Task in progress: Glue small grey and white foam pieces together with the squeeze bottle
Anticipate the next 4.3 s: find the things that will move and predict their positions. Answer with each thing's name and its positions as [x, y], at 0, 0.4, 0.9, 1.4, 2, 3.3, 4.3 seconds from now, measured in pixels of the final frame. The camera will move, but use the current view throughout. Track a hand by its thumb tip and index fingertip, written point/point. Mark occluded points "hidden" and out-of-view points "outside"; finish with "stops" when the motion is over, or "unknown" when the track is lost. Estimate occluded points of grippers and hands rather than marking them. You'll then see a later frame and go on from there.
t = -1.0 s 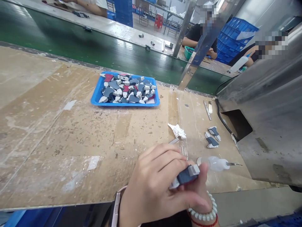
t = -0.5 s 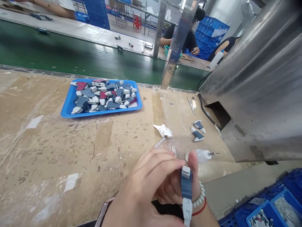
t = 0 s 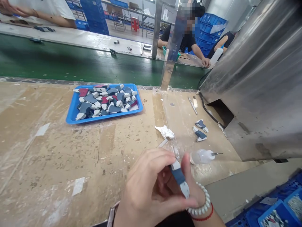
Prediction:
grey and white foam piece: [179, 177] [162, 157] [169, 203] outside outside outside outside
left hand: [203, 208]/[177, 163] [170, 160]/[155, 147] [124, 162]/[139, 167] [160, 189]/[175, 217] outside [169, 216]/outside [166, 218]/outside
right hand: [182, 154]/[160, 173] [168, 168]/[168, 143] [175, 220]/[161, 195] outside outside outside outside

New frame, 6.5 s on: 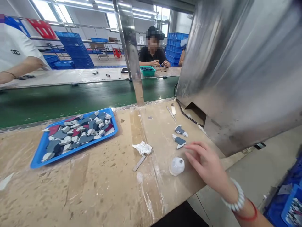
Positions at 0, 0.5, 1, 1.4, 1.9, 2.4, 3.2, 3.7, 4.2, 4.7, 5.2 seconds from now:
grey, white and maroon foam piece: [180, 141] [201, 148] outside outside outside outside [122, 226] [123, 207] stops
translucent squeeze glue bottle: [177, 166] [177, 166] [177, 166] [177, 166] [177, 166] [177, 166] [177, 166] [180, 175] [171, 180] [167, 192] [151, 212]
right hand: [187, 158]/[182, 154] [203, 158]/[201, 142] outside/[188, 212] outside outside outside [170, 178]/[176, 152] [174, 187]/[181, 167] [168, 189]/[171, 174] [167, 194]/[174, 182] [150, 220]/[160, 198]

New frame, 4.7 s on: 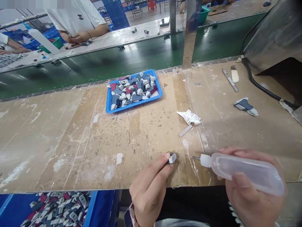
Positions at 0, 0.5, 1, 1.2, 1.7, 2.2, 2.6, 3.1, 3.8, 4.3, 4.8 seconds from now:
grey, white and maroon foam piece: [172, 158] [172, 160] [172, 160] [172, 159] [172, 159] [179, 169] [178, 165] [175, 163] [176, 163] [177, 165] [191, 199]
translucent squeeze glue bottle: [244, 172] [222, 182] [216, 178] [216, 177] [237, 186] [236, 178] [236, 176] [229, 178] [233, 197] [262, 158] [259, 148]
left hand: [163, 170]/[173, 170] [166, 170]/[175, 171] [167, 169]/[174, 171] [168, 170]/[175, 171] [166, 169]/[175, 169] [177, 176]/[180, 170] [176, 174]/[178, 172] [171, 166]/[176, 169] [171, 165]/[177, 168] [172, 174]/[177, 166] [187, 213]/[183, 189]
right hand: [230, 169]/[241, 160] [206, 183]/[221, 170] [202, 177]/[214, 165] [200, 174]/[213, 164] [220, 182]/[230, 168] [215, 172]/[231, 164] [213, 171]/[224, 164] [203, 179]/[217, 165] [201, 190]/[216, 178] [254, 158]/[264, 148] [268, 195]/[253, 174]

